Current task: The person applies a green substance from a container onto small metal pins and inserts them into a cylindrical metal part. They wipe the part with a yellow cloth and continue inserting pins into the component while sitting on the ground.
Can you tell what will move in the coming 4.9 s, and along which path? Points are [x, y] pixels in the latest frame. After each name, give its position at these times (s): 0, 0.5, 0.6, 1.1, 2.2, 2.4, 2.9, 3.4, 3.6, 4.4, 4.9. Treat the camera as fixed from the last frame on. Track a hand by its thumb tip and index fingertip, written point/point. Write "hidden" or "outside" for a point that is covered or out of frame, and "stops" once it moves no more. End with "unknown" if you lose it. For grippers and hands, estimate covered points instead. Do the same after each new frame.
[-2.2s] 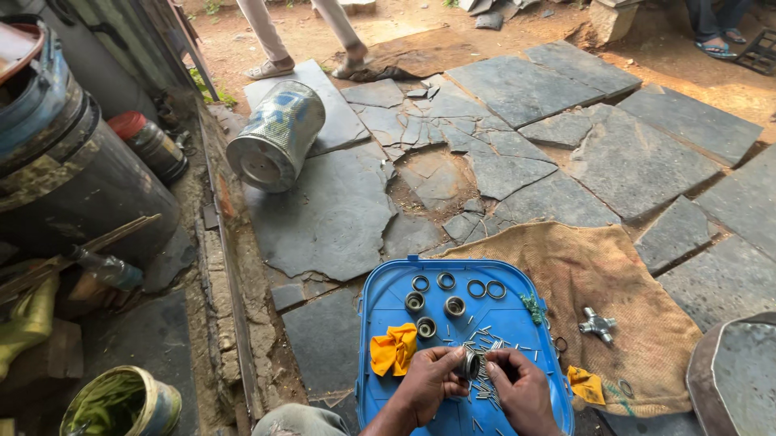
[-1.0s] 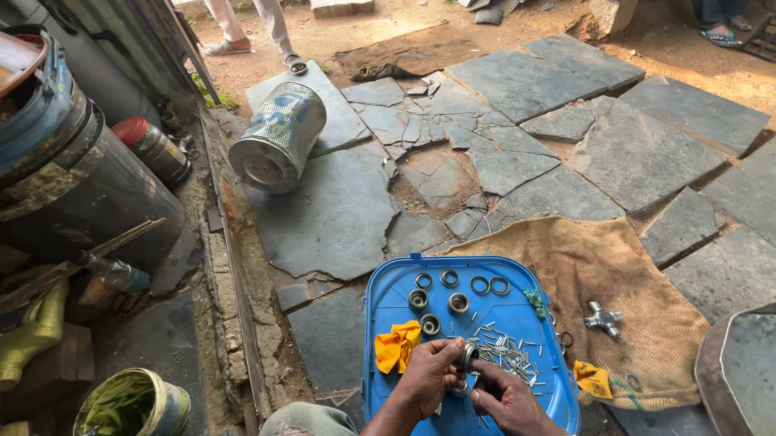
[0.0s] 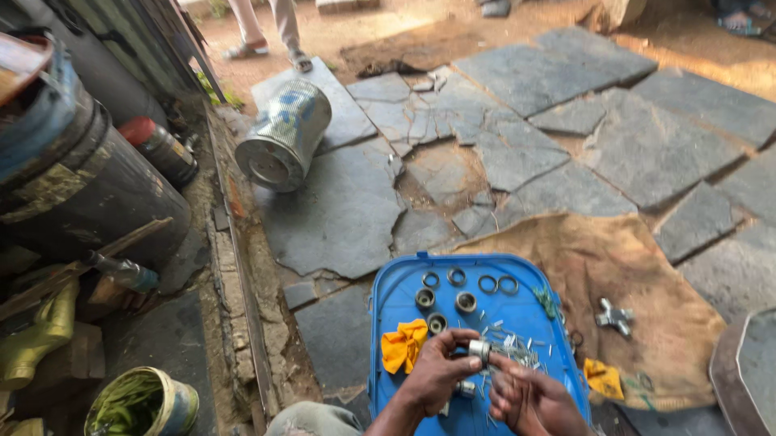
cylindrical metal bearing cup: [479, 351] [480, 351] [478, 353] [469, 364] [514, 353] [478, 357] [469, 357] [473, 361] [474, 358] [454, 342] [447, 335]
left hand: [477, 361]/[476, 336] [478, 359]/[478, 337] [476, 356]/[477, 337] [463, 340]/[467, 355] [501, 350]/[506, 351] [475, 342]/[476, 354] [462, 344]/[469, 350] [468, 354]/[474, 348] [469, 357]/[473, 344] [441, 333]/[453, 336] [429, 321]/[446, 337]
right hand: [516, 370]/[480, 355] [515, 372]/[481, 356] [507, 380]/[478, 358] [486, 407]/[474, 368] [528, 395]/[512, 365] [498, 395]/[487, 366] [479, 399]/[470, 354] [485, 401]/[474, 368] [492, 390]/[473, 364] [512, 402]/[507, 365] [549, 361]/[565, 308]

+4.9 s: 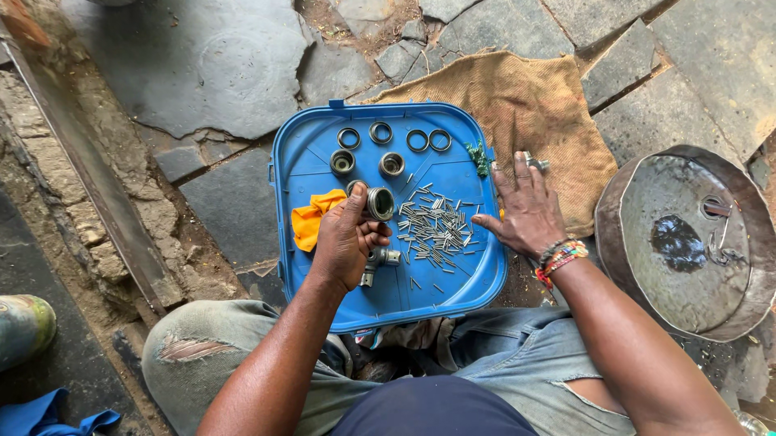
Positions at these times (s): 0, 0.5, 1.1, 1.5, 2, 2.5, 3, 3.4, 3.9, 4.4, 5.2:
cylindrical metal bearing cup: [378, 203] [387, 208] [385, 207] [394, 213] [408, 227] [423, 235] [429, 242] [424, 240] [419, 232] [413, 224] [405, 220]
left hand: [357, 188]/[377, 204] [367, 191]/[386, 210] [364, 190]/[386, 209] [372, 194]/[393, 212] [393, 209]/[407, 223] [417, 234]/[423, 219] [427, 246]/[433, 226] [417, 234]/[427, 220] [405, 222]/[421, 215] [398, 215]/[413, 208] [386, 203]/[407, 203]
right hand: [476, 218]/[498, 164] [475, 215]/[488, 173] [463, 242]/[462, 206] [480, 213]/[481, 196] [447, 234]/[438, 229] [439, 236]/[441, 237] [434, 241]/[442, 248] [439, 239]/[437, 244] [450, 227]/[445, 223] [489, 205]/[507, 168] [471, 216]/[473, 183]

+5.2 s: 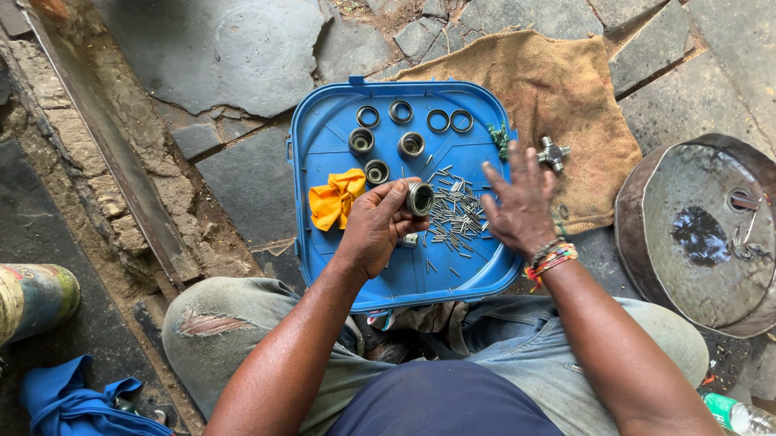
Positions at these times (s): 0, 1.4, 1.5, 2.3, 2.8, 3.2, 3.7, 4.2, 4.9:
cylindrical metal bearing cup: [418, 200] [432, 216] [433, 218] [439, 224] [421, 198] [422, 201] [422, 198] [422, 197] [427, 203]
left hand: [400, 182]/[420, 183] [421, 204]/[430, 198] [423, 206]/[431, 200] [433, 218]/[439, 208] [408, 190]/[415, 183] [410, 191]/[418, 184] [406, 186]/[418, 183] [407, 186]/[418, 181] [412, 190]/[424, 188]
right hand: [483, 198]/[487, 164] [449, 214]/[456, 212] [448, 216]/[457, 216] [441, 218]/[452, 220] [501, 177]/[520, 141] [489, 181]/[506, 153] [517, 188]/[503, 167] [479, 227]/[502, 188] [517, 187]/[509, 188]

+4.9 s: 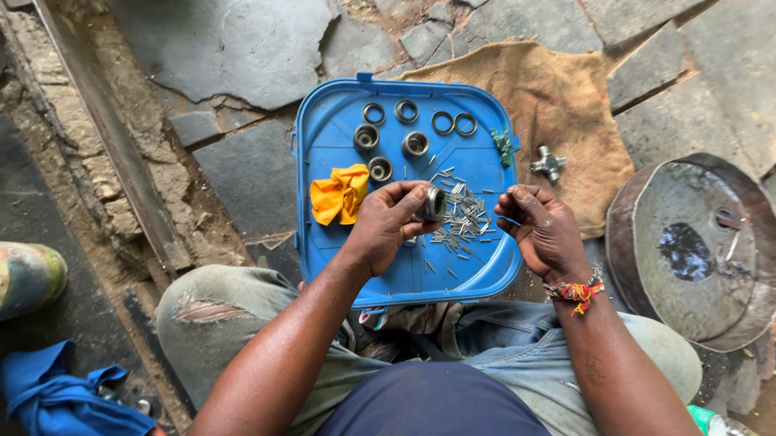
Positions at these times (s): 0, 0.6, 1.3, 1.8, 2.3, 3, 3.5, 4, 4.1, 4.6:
cylindrical metal bearing cup: [433, 203] [442, 213] [446, 225] [443, 215] [442, 218] [443, 218] [428, 200] stops
left hand: [419, 190]/[430, 189] [429, 200]/[438, 197] [440, 214]/[445, 209] [432, 204]/[441, 202] [435, 205]/[441, 206] [434, 204]/[441, 205] [412, 182]/[428, 189] stops
right hand: [521, 194]/[512, 194] [461, 211]/[459, 207] [447, 218]/[457, 216] [465, 215]/[456, 209] [457, 215]/[452, 211] [466, 210]/[460, 207] [497, 195]/[518, 158] [505, 192]/[517, 160] [510, 196]/[518, 162] [479, 221]/[488, 190]

